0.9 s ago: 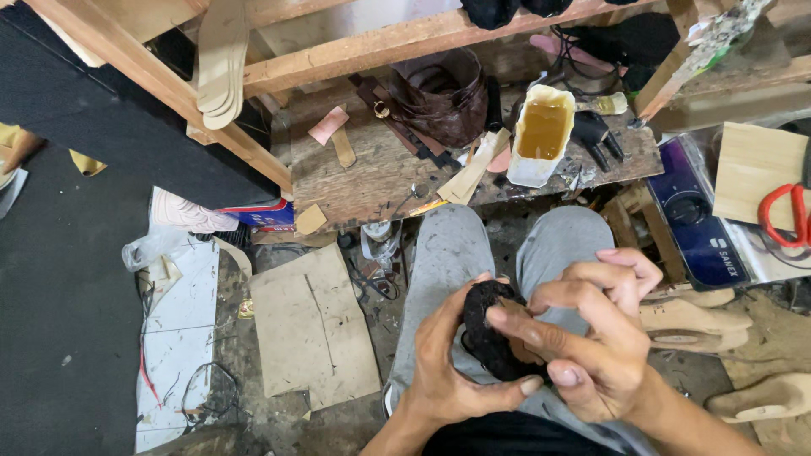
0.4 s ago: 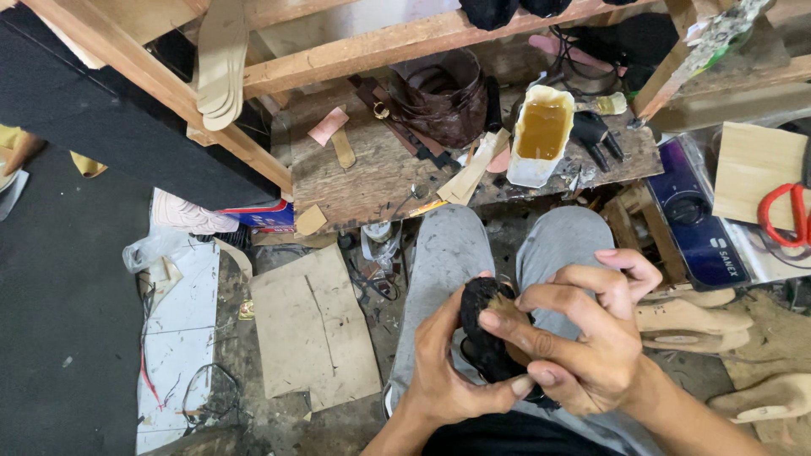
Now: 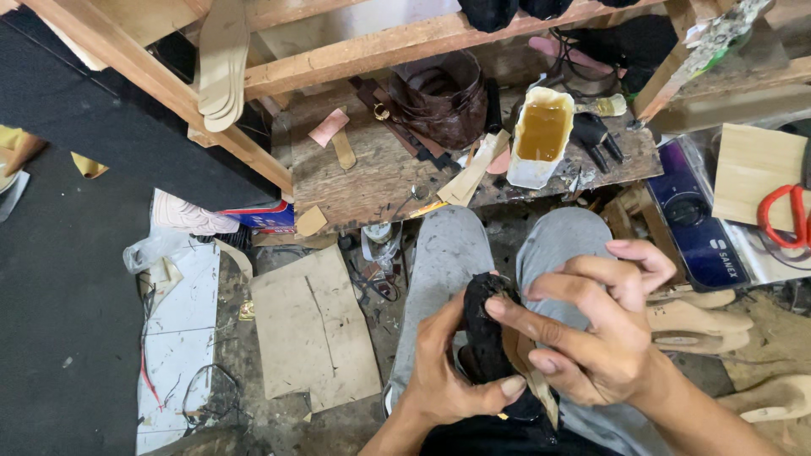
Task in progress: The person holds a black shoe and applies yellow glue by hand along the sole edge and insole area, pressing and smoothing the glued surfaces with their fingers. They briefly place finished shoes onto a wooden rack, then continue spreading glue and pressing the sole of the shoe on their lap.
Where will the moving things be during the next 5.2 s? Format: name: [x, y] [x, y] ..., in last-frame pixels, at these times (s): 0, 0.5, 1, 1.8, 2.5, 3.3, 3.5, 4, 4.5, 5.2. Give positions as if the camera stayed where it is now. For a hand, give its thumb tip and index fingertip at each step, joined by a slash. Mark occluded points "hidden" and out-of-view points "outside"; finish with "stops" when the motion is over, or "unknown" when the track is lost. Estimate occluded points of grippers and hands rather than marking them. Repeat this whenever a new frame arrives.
black shoe with tan insole: [497, 345] [497, 345] [495, 348] [497, 347] [503, 341] [507, 339] [505, 338] [502, 333] [465, 322] [462, 330]
left hand: [518, 382]/[492, 284] [513, 384]/[500, 298] [518, 389]/[497, 292] [519, 392]/[496, 292] [528, 397]/[496, 292] [534, 390]/[501, 291] [534, 389]/[498, 292] [525, 383]/[488, 285] [439, 346]/[463, 255] [421, 342]/[476, 259]
right hand: [527, 354]/[498, 305] [522, 358]/[509, 321] [533, 360]/[506, 319] [538, 357]/[506, 318] [543, 385]/[516, 340] [548, 380]/[522, 342] [548, 368]/[520, 330] [549, 332]/[517, 301] [645, 325]/[574, 304] [607, 330]/[563, 294]

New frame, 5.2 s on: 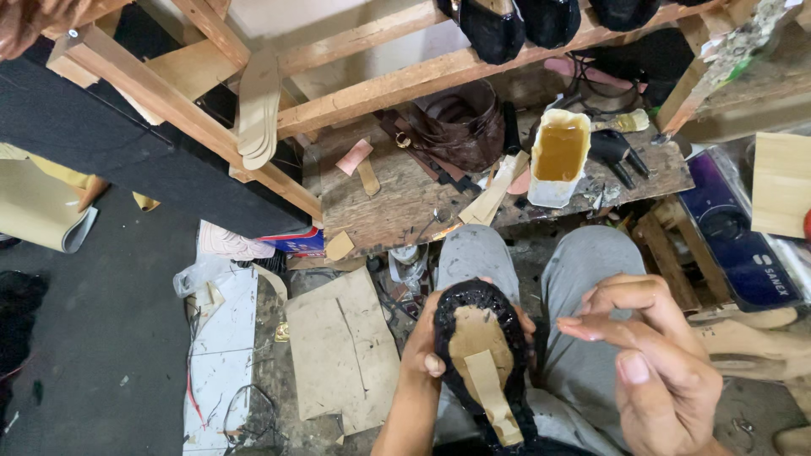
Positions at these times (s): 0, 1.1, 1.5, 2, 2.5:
black shoe with tan insole: [482, 355] [486, 314] [487, 315] [489, 318] [492, 321]
left hand: [441, 367]/[494, 283] [517, 364]/[472, 292] [520, 364]/[473, 299] [525, 375]/[477, 300] [523, 376]/[475, 298]
right hand: [624, 356]/[579, 318] [534, 360]/[506, 317] [534, 362]/[504, 325] [540, 357]/[511, 319] [530, 373]/[506, 333]

